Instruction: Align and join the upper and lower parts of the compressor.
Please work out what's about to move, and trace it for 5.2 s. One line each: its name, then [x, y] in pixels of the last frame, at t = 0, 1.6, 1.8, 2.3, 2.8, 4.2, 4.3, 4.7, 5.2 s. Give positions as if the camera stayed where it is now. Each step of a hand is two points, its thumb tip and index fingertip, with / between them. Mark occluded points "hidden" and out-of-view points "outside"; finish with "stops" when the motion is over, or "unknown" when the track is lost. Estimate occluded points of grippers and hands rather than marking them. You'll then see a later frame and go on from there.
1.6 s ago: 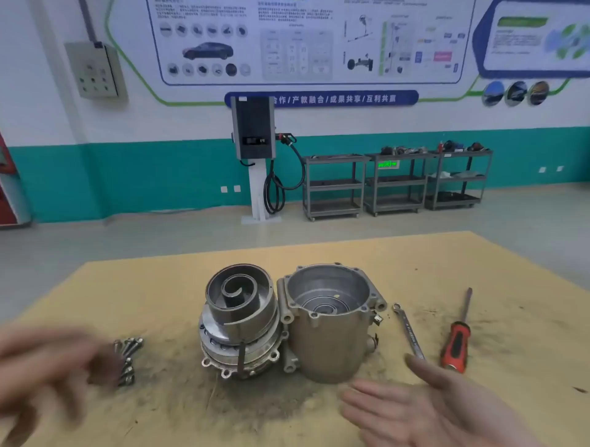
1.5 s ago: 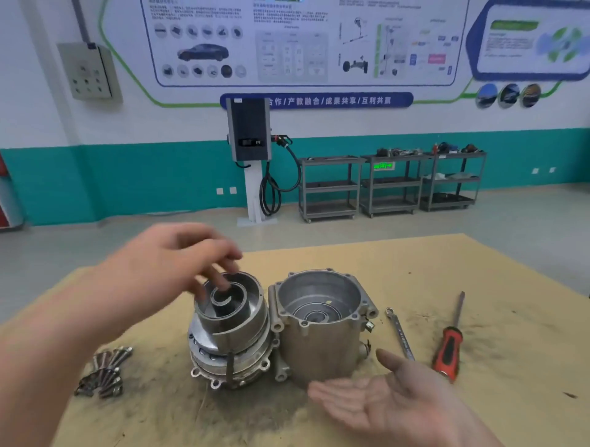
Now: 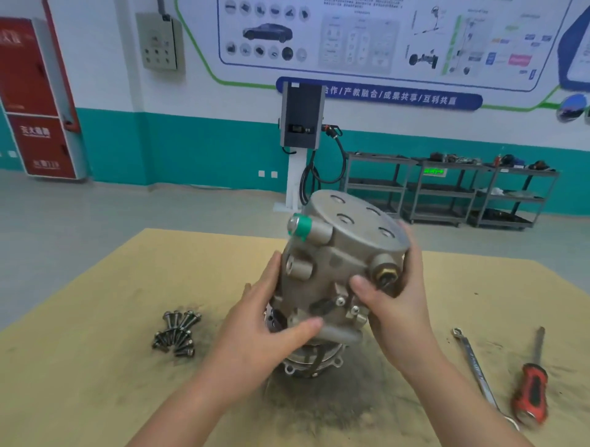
cylindrical compressor housing with green cap: [339, 267] [332, 263] [334, 268] [334, 263] [340, 277] [336, 285] [337, 284] [343, 276] [328, 270]
compressor scroll assembly with pulley: [309, 352] [316, 323] [318, 326] [317, 328] [315, 350] [307, 350] [306, 349] [311, 341] [309, 335]
left hand: [327, 328]/[287, 241] [337, 320]/[270, 266] [348, 345]/[300, 276] [349, 349]/[263, 271] [318, 352]/[298, 282] [314, 352]/[289, 281] [310, 346]/[288, 279] [338, 359]/[286, 313] [335, 339]/[288, 309]
right hand: [346, 293]/[384, 220] [395, 240]/[379, 227] [381, 217]/[383, 229] [390, 229]/[379, 239] [404, 238]/[381, 246] [394, 253]/[389, 264] [395, 255]/[389, 266] [410, 251]/[406, 269] [381, 242]/[378, 243]

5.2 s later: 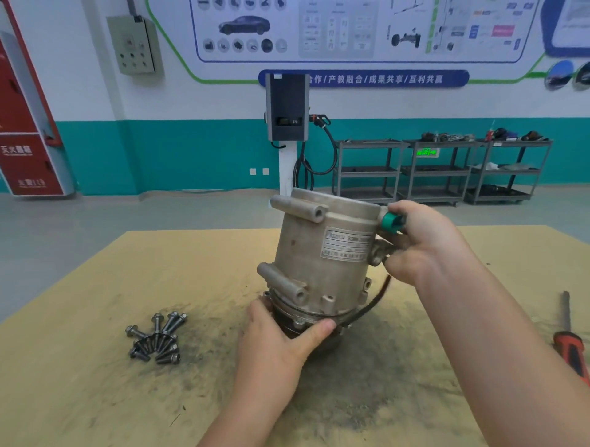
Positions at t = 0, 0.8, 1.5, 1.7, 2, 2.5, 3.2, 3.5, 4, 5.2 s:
cylindrical compressor housing with green cap: [324, 251] [334, 260] [324, 251] [317, 249] [319, 251] [320, 252] [328, 259] [322, 258] [322, 259] [311, 259]
left hand: [338, 324]/[282, 297] [355, 342]/[256, 285] [323, 325]/[270, 273] [306, 311]/[284, 275] [342, 333]/[290, 269] [335, 326]/[282, 271] [328, 342]/[291, 275] [341, 334]/[286, 280] [341, 331]/[274, 280] [267, 302]/[261, 317]
right hand: [381, 210]/[378, 212] [390, 219]/[385, 220] [372, 197]/[368, 219] [357, 190]/[360, 210] [353, 195]/[346, 200] [370, 197]/[363, 211] [393, 213]/[371, 214] [380, 204]/[366, 228] [390, 208]/[374, 233] [322, 226]/[324, 204]

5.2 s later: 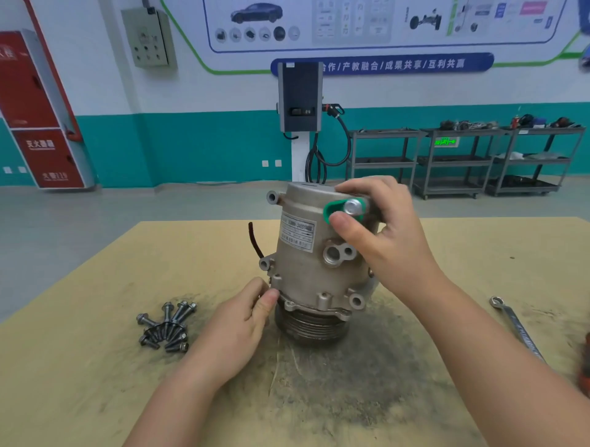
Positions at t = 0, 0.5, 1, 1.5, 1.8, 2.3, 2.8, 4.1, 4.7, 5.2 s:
cylindrical compressor housing with green cap: [320, 249] [322, 253] [319, 247] [330, 249] [338, 252] [335, 250] [331, 249] [302, 249] [312, 245] [341, 234]
compressor scroll assembly with pulley: [312, 324] [312, 326] [316, 322] [310, 321] [313, 324] [309, 331] [307, 328] [300, 328] [310, 325] [326, 334]
left hand: [274, 293]/[268, 309] [282, 286]/[273, 311] [350, 314]/[298, 320] [354, 316]/[288, 269] [345, 322]/[305, 277] [327, 332]/[299, 272] [327, 325]/[296, 268] [279, 298]/[272, 304] [279, 290]/[263, 314] [198, 299]/[200, 293]
right hand: [332, 213]/[334, 191] [341, 197]/[340, 189] [368, 182]/[366, 203] [396, 184]/[379, 210] [413, 206]/[412, 235] [415, 209]/[408, 235] [405, 196]/[390, 215] [317, 198]/[314, 186] [343, 204]/[338, 190] [444, 225]/[449, 235]

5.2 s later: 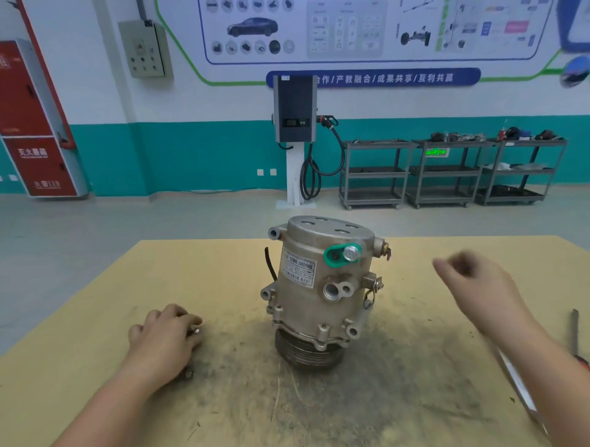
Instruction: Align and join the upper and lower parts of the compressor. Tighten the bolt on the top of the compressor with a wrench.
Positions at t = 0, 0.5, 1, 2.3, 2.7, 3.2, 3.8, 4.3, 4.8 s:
cylindrical compressor housing with green cap: [323, 279] [323, 279] [323, 279] [344, 308] [348, 309] [341, 307] [336, 310] [347, 310] [344, 312]
silver ring wrench: [518, 385] [500, 358] [459, 277] [463, 238] [491, 262] [489, 271] [451, 215] [453, 240] [466, 248]
steel flange bolt: [195, 331] [291, 242] [361, 269] [364, 282] [371, 286] [372, 278] [343, 287] [343, 287] [371, 269]
left hand: [200, 324]/[201, 317] [297, 245]/[292, 238] [365, 274]/[370, 251] [393, 293]/[378, 272] [422, 314]/[372, 261] [399, 277]/[387, 250] [309, 225]/[327, 230] [393, 335]/[334, 217] [390, 357]/[337, 213]
right hand: [430, 258]/[435, 267] [480, 323]/[488, 340] [358, 261]/[370, 281] [452, 195]/[445, 188] [393, 232]/[418, 267] [393, 233]/[430, 269] [462, 179]/[408, 212] [414, 218]/[415, 210] [428, 229]/[438, 223]

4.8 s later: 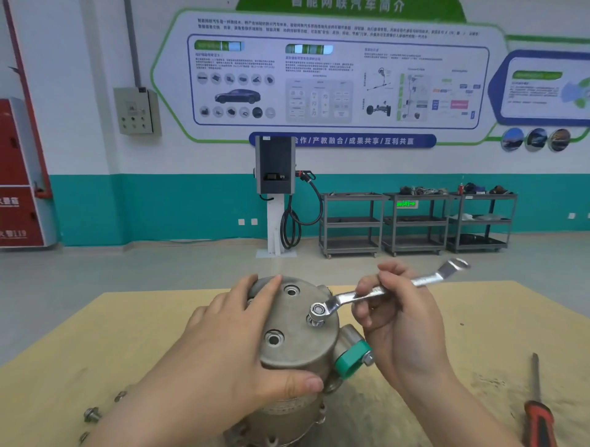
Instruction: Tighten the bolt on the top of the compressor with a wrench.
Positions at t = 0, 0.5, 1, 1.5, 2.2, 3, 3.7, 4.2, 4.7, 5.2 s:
cylindrical compressor housing with green cap: [288, 358] [280, 353] [291, 356] [280, 358] [281, 361] [291, 355] [285, 351] [296, 349] [292, 349] [289, 354]
silver ring wrench: [387, 289] [311, 363] [407, 283] [391, 286] [335, 385] [388, 277] [329, 367] [323, 253] [388, 283] [386, 388]
steel flange bolt: [317, 313] [295, 288] [315, 296] [309, 295] [327, 293] [341, 292] [340, 292] [339, 293] [336, 298] [299, 335]
left hand: [329, 403]/[291, 261] [295, 360]/[239, 252] [321, 386]/[289, 250] [310, 390]/[284, 255] [327, 432]/[240, 318] [286, 388]/[242, 322] [303, 446]/[237, 349] [308, 419]/[230, 339] [305, 438]/[236, 347] [302, 438]/[237, 349]
right hand: [377, 275]/[383, 269] [271, 336]/[288, 338] [362, 268]/[373, 249] [370, 272]/[362, 256] [264, 378]/[282, 323] [393, 277]/[387, 263] [290, 368]/[274, 305] [293, 251]/[302, 253] [383, 279]/[378, 274] [363, 355]/[377, 378]

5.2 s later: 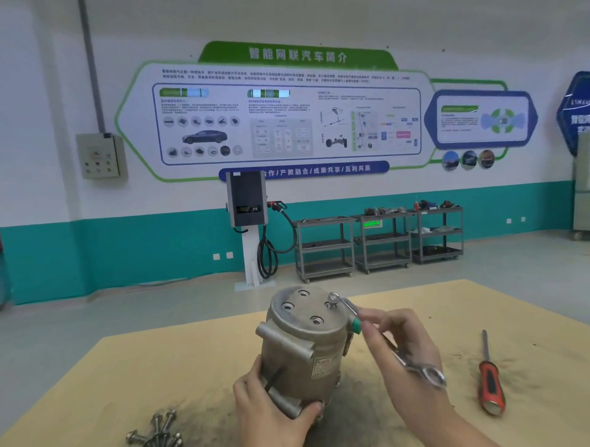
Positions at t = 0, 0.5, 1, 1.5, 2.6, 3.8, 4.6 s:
silver ring wrench: [380, 336] [290, 274] [368, 284] [364, 339] [385, 295] [354, 283] [312, 353]
left hand: [324, 412]/[261, 353] [326, 399]/[258, 347] [327, 408]/[264, 350] [325, 415]/[266, 356] [328, 418]/[268, 351] [301, 367]/[253, 329] [322, 372]/[255, 325]
right hand: [363, 319]/[374, 332] [281, 275]/[274, 275] [354, 282]/[350, 287] [344, 333]/[360, 346] [369, 290]/[372, 294] [342, 280]/[353, 281] [301, 331]/[296, 335]

